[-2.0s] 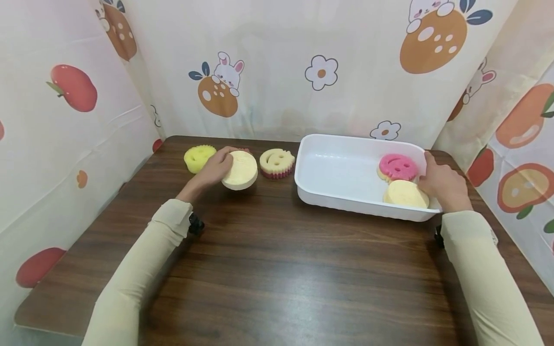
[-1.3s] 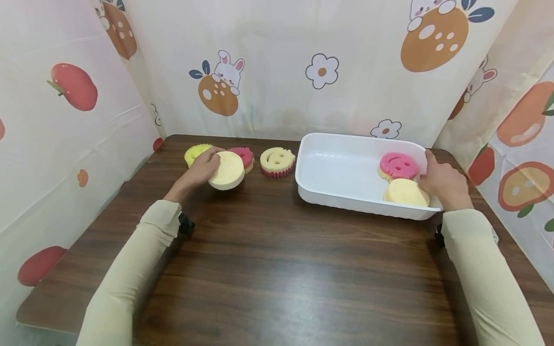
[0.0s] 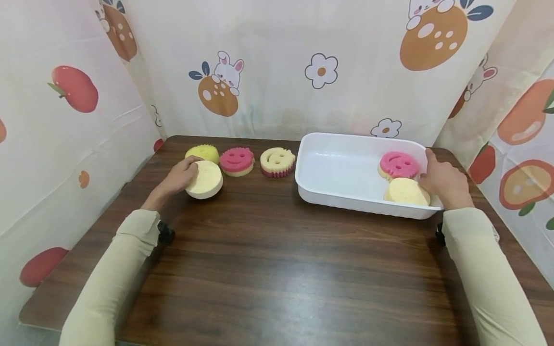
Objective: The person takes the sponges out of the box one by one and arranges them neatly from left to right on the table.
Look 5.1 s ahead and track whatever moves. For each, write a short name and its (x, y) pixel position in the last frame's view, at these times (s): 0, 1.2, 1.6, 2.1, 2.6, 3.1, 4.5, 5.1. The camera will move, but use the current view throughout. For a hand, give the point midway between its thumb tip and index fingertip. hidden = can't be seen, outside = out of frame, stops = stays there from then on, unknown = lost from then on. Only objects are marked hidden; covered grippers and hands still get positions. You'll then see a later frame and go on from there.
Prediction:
pale yellow round sponge: (204, 180) (190, 182) stops
left hand: (198, 160) (181, 163) (180, 164) (179, 168) (179, 169) (180, 171) (185, 156) (190, 150)

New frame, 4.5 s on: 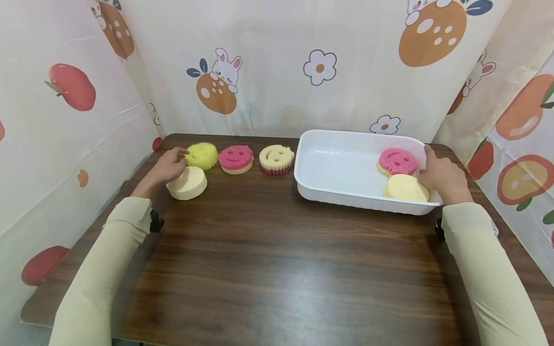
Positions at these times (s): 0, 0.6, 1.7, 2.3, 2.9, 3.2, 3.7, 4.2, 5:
left hand: (184, 154) (189, 148) (222, 130) (241, 116) (258, 109) (265, 108) (279, 107) (292, 106) (316, 105)

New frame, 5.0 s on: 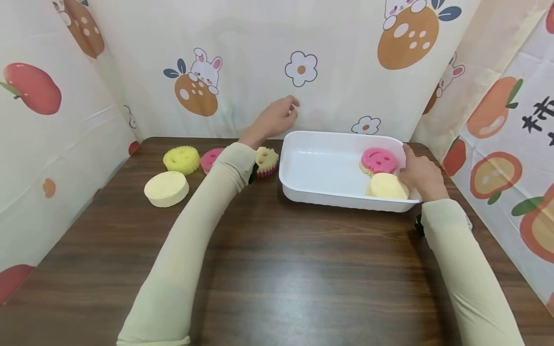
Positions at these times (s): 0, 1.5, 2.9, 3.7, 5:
left hand: (299, 106) (332, 105) (353, 119) (364, 130) (377, 142)

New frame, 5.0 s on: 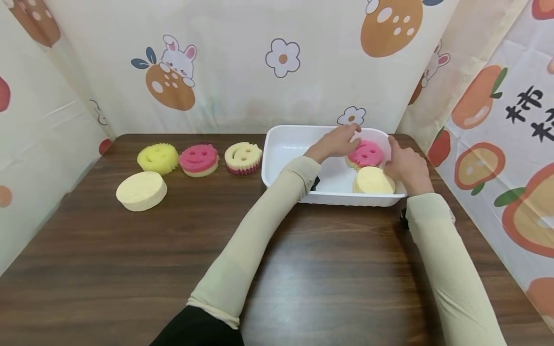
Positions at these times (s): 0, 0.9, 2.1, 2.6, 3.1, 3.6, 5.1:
left hand: (363, 135) (362, 140) (361, 149) (363, 149) (365, 145) (366, 144) (365, 136)

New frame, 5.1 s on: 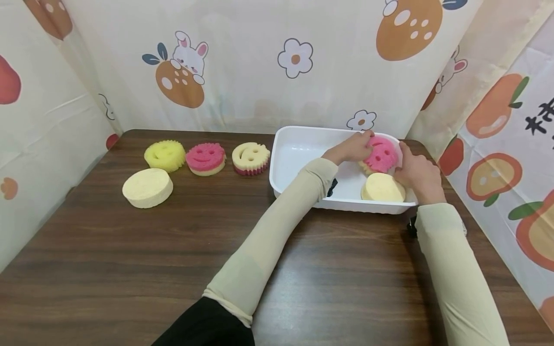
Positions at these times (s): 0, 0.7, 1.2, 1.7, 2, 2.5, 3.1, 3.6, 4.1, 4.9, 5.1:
pink and yellow smiley sponge: (380, 156) (376, 150) (382, 147) (383, 141) (384, 138) (385, 134) (376, 135) (369, 135) (360, 136) (351, 141) (349, 139)
left hand: (376, 141) (372, 132) (377, 129) (378, 122) (379, 120) (381, 115) (372, 115) (366, 115) (358, 118) (350, 123) (347, 121)

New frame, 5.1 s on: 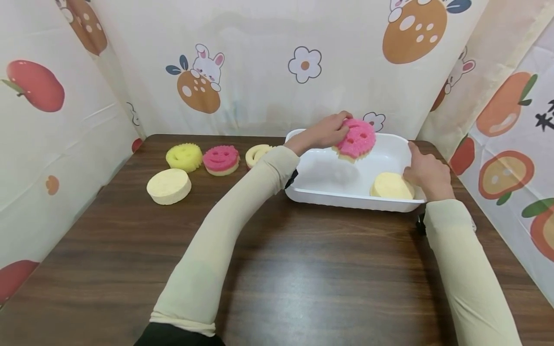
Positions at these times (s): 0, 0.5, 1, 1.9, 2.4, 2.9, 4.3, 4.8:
pink and yellow smiley sponge: (356, 139) (349, 139) (338, 137) (322, 137) (311, 139) (306, 140) (279, 144) (273, 147)
left hand: (354, 122) (346, 121) (336, 118) (320, 119) (311, 121) (304, 121) (277, 125) (271, 129)

